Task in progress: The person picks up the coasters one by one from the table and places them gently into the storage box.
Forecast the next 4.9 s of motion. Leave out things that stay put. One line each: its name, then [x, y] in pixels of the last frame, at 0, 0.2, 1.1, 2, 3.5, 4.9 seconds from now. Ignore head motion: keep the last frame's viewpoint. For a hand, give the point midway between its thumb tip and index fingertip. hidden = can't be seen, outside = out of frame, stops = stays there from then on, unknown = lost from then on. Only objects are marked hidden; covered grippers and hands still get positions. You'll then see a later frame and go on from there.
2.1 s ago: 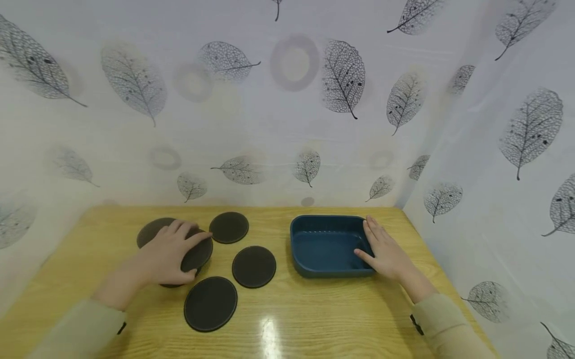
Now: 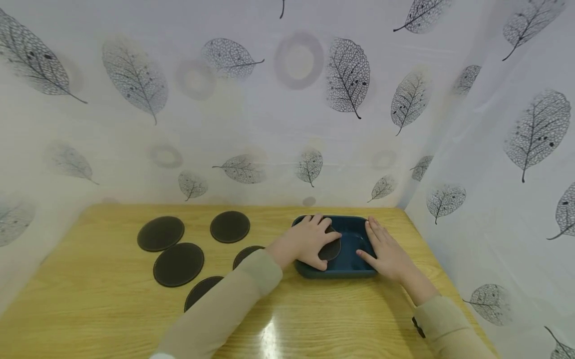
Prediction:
round black coaster: [323, 243] [323, 244] [315, 253] stops
left hand: [335, 250] [334, 250] [311, 247] [243, 232] [182, 228] [181, 230]

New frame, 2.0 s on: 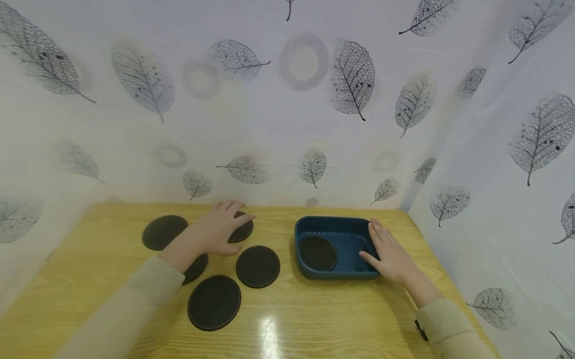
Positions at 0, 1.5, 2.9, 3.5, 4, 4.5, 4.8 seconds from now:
round black coaster: [165, 232] [168, 231] [169, 228] [181, 226] [207, 222] [240, 222] [261, 225]
left hand: [247, 232] [187, 227] [186, 229] [199, 228] [224, 223] [258, 227] [276, 231]

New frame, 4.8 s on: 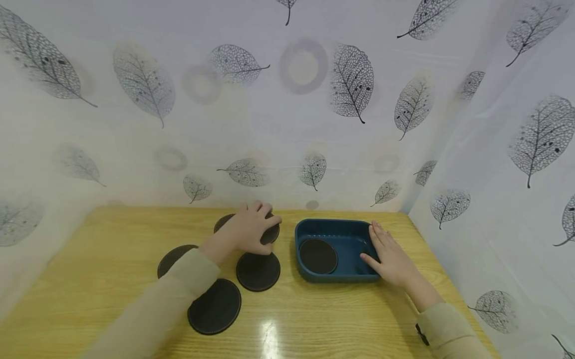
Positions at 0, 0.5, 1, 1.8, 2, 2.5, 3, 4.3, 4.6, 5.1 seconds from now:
round black coaster: [261, 227] [287, 232] [312, 242] [326, 249] [324, 255] stops
left hand: [276, 233] [301, 240] [327, 250] [342, 254] [343, 254] [333, 248] [311, 237] [255, 224] [252, 229] [250, 231]

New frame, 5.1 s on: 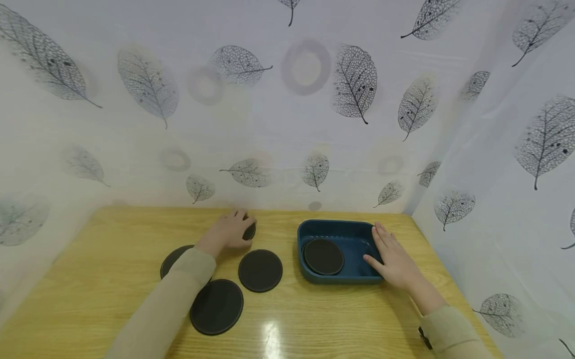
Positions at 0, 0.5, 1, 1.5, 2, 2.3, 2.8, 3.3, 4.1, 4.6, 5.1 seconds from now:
round black coaster: [237, 229] [237, 229] [238, 230] [251, 227] [271, 227] [284, 229] [308, 236] [325, 245] [325, 254] stops
left hand: [253, 231] [252, 233] [252, 234] [264, 233] [284, 233] [297, 236] [322, 244] [338, 251] [340, 255] [331, 253] [313, 257]

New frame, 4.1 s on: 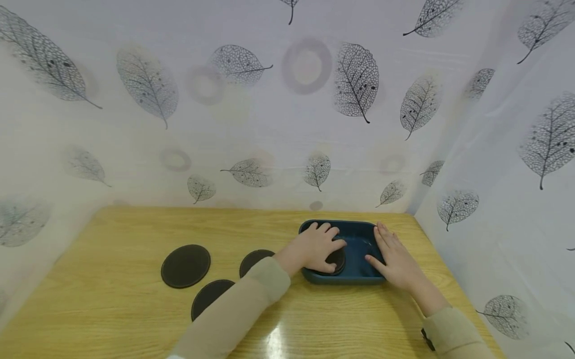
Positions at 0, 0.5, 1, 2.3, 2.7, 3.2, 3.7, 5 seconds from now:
round black coaster: [261, 270] [261, 270] [261, 270] [262, 271] [263, 271] [262, 271] [259, 266] [287, 245]
left hand: [342, 256] [332, 254] [314, 257] [277, 276] [279, 279] [278, 278] [274, 272] [300, 252]

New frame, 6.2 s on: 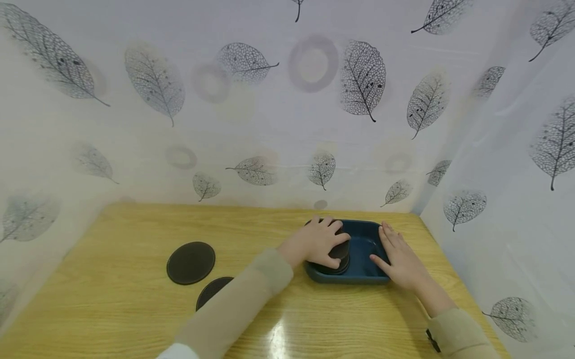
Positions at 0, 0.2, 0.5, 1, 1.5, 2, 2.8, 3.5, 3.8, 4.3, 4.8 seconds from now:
round black coaster: [330, 243] [333, 249] [332, 255] stops
left hand: [346, 251] [349, 253] [350, 254] [347, 256] [334, 259] [310, 265] [273, 283] [248, 303] [244, 310] stops

